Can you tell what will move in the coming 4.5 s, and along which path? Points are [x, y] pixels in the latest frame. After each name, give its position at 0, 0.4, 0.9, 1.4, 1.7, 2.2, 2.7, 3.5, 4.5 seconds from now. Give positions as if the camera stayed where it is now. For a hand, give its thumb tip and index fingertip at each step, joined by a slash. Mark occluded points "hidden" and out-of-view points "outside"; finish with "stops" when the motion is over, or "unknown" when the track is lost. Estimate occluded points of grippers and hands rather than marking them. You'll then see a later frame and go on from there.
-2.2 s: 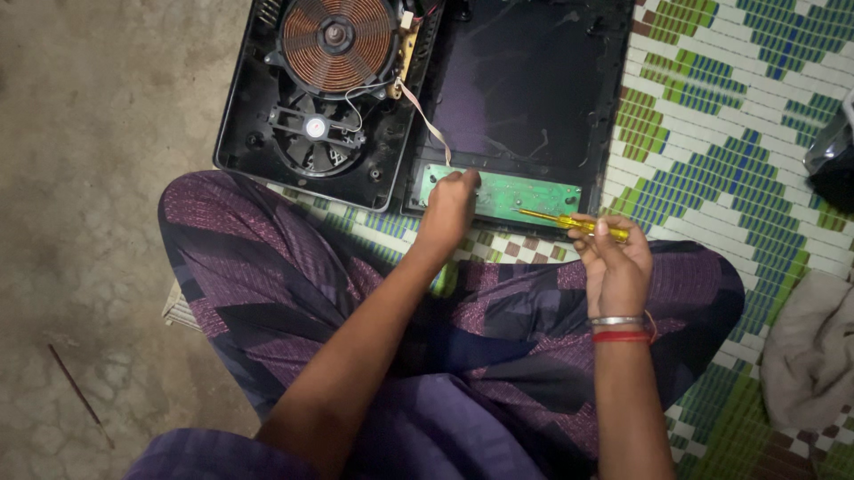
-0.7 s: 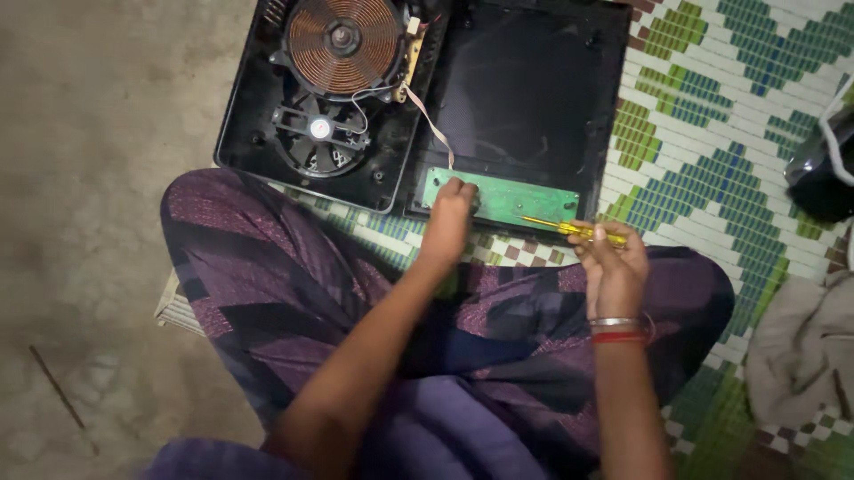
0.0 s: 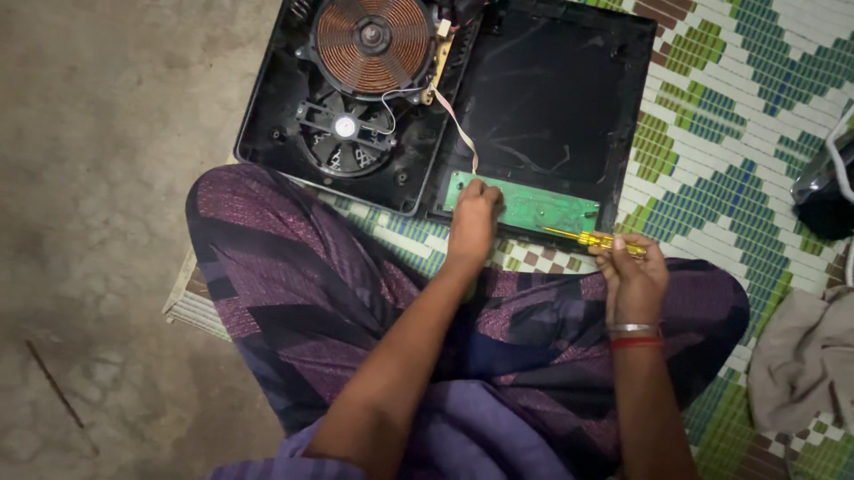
yellow screwdriver: [595, 240] [598, 239] [601, 238] [602, 240] [602, 238] [560, 216] [518, 196] [515, 195] [510, 193]
left hand: [496, 206]/[498, 200] [491, 206]/[496, 198] [496, 202]/[498, 198] [489, 204]/[497, 199] [480, 212]/[493, 199] [500, 242]/[487, 201] [506, 254]/[487, 202] stops
right hand: [618, 241]/[622, 238] [620, 241]/[623, 237] [624, 240]/[628, 236] [625, 240]/[629, 236] [625, 239]/[629, 235] [578, 216]/[586, 210] [523, 193]/[530, 188] [521, 191]/[528, 188] [516, 194]/[516, 187]

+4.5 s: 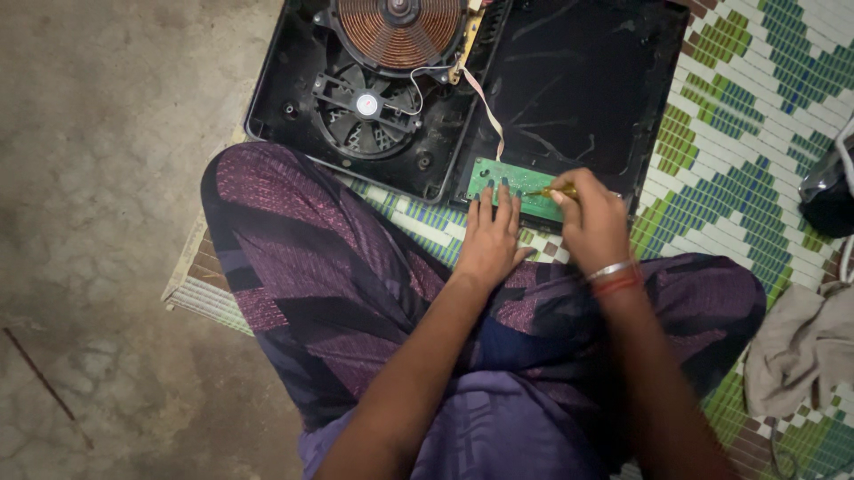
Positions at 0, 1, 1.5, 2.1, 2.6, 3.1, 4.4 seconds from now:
yellow screwdriver: [552, 192] [548, 184] [550, 182] [556, 179] [558, 174] [558, 178] [559, 171]
right hand: [559, 193]/[560, 186] [545, 186]/[556, 169] [552, 189]/[553, 176] [545, 181]/[567, 174] [550, 181]/[553, 164] [548, 184]/[569, 176] [548, 181]/[566, 165]

